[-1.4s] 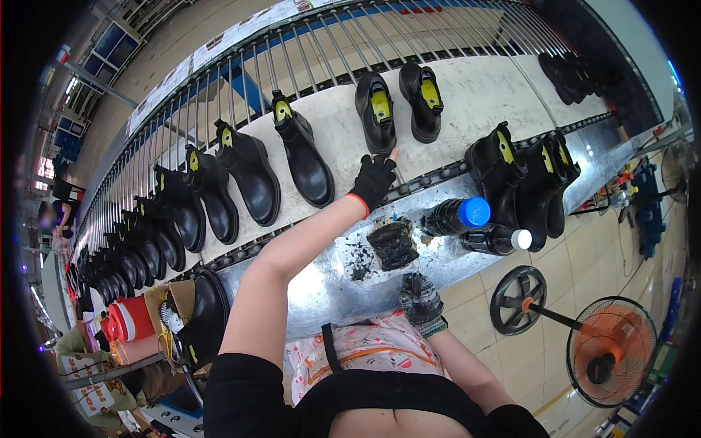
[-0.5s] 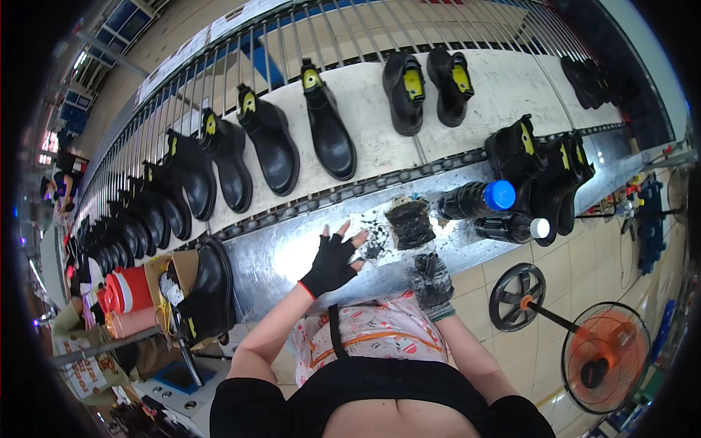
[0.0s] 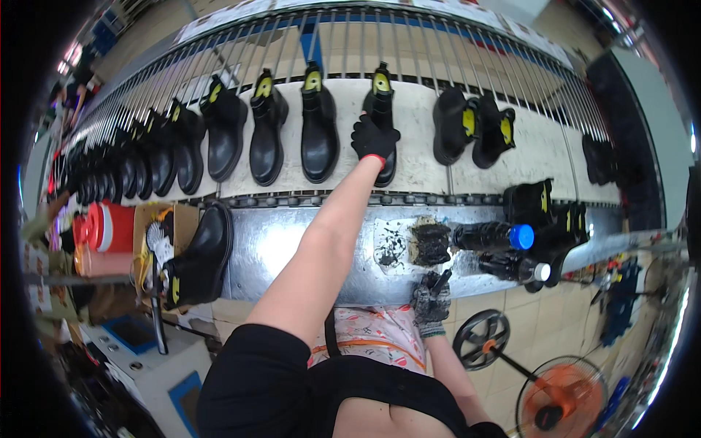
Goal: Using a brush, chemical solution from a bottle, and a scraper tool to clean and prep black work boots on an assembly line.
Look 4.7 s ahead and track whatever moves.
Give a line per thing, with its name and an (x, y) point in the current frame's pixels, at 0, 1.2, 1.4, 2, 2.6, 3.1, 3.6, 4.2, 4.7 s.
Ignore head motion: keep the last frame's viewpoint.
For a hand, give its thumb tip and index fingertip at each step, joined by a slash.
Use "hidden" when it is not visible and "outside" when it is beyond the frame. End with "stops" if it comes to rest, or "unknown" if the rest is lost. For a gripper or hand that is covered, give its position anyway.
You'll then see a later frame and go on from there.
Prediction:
black ankle boot with yellow lining: (380, 120) (305, 266) (286, 279) (296, 288) (301, 287) (287, 269) (281, 254) (278, 250) (281, 242)
slim black-and-silver scraper tool: (439, 285) (443, 288) (431, 295) (381, 269) (377, 267) (344, 263) (335, 263) (346, 275) (365, 287)
left hand: (398, 135)/(362, 115) (308, 170)/(329, 208) (235, 209)/(275, 250) (247, 220)/(292, 267) (253, 217)/(294, 268) (232, 197)/(272, 240) (218, 193)/(251, 225) (213, 195)/(244, 223) (216, 190)/(246, 212)
right hand: (422, 283)/(430, 276) (432, 293)/(447, 274) (434, 299)/(438, 292) (417, 307)/(380, 280) (407, 302)/(375, 274) (368, 305)/(355, 267) (353, 291)/(337, 269) (365, 289)/(348, 277) (379, 306)/(370, 288)

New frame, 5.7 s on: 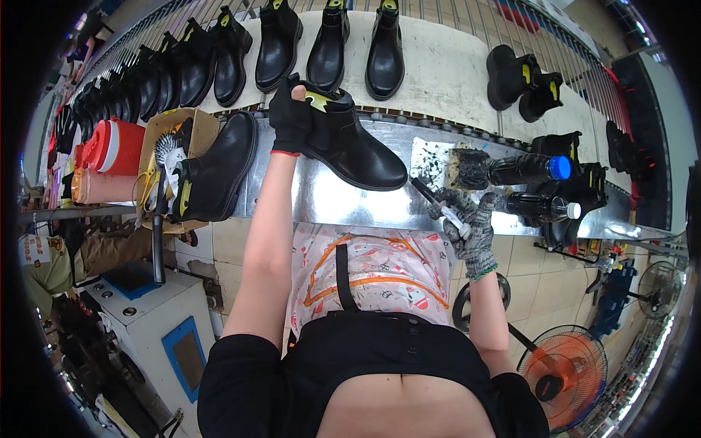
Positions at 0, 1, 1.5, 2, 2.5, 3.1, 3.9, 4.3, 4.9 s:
black ankle boot with yellow lining: (345, 142) (371, 190) (384, 195) (395, 186) (397, 174) (378, 172) (332, 105) (337, 146) (386, 162)
slim black-and-silver scraper tool: (438, 205) (437, 206) (438, 233) (464, 253) (463, 253) (475, 199) (475, 178) (474, 222) (460, 188)
left hand: (303, 84)/(298, 81) (346, 213)/(313, 187) (365, 232)/(366, 210) (381, 211)/(383, 193) (366, 186)/(378, 183) (342, 205)/(356, 194) (315, 117)/(297, 100) (314, 143)/(301, 127) (374, 175)/(349, 158)
right hand: (493, 190)/(444, 194) (482, 199)/(439, 199) (443, 249)/(437, 227) (475, 287)/(467, 258) (468, 286)/(461, 269) (461, 219)/(464, 203) (459, 192)/(458, 174) (470, 234)/(485, 213) (469, 243)/(463, 202)

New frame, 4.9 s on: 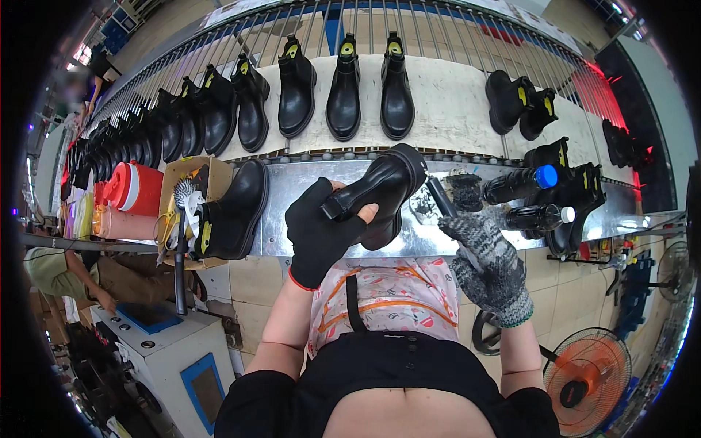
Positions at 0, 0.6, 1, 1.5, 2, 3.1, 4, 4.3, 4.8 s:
black ankle boot with yellow lining: (379, 195) (379, 195) (372, 189) (502, 79) (466, 87) stops
black ankle boot with yellow lining: (396, 93) (396, 93) (396, 93) (396, 93) (396, 93) (349, 180) (357, 209) stops
slim black-and-silver scraper tool: (448, 210) (440, 216) (494, 212) (461, 236) (458, 250) (474, 241) (436, 212) (430, 216) (426, 215)
left hand: (370, 207)/(347, 195) (371, 210)/(349, 196) (362, 196)/(342, 183) (493, 80)/(500, 70) (459, 56)/(463, 39) (246, 135)/(331, 163) (272, 208)/(337, 238) (269, 213)/(339, 241) (271, 216)/(338, 241)
right hand: (463, 260)/(451, 222) (456, 264)/(443, 229) (501, 244)/(506, 198) (440, 240)/(448, 230) (442, 250)/(449, 242) (473, 248)/(482, 230) (465, 261)/(440, 224) (467, 262)/(429, 230) (446, 277)/(429, 228)

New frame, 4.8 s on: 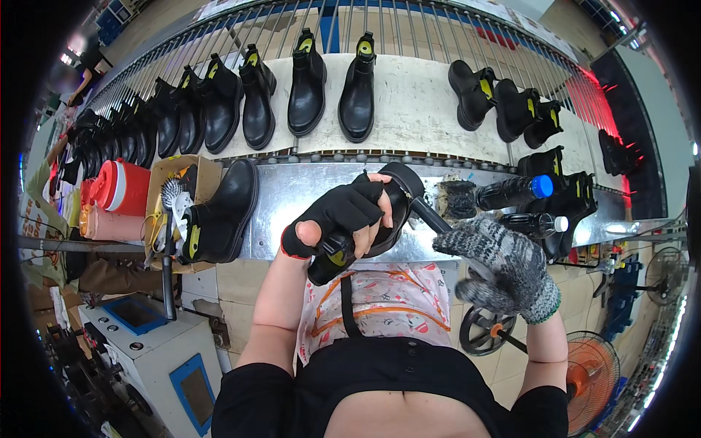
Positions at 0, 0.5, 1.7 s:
black ankle boot with yellow lining: (370, 219) (345, 197) (334, 178)
slim black-and-silver scraper tool: (442, 228) (403, 202) (407, 226)
left hand: (290, 231)/(351, 252) (239, 156)/(314, 195) (242, 119)/(290, 130)
right hand: (459, 288)/(446, 242) (430, 251)/(413, 222) (439, 212)/(406, 219)

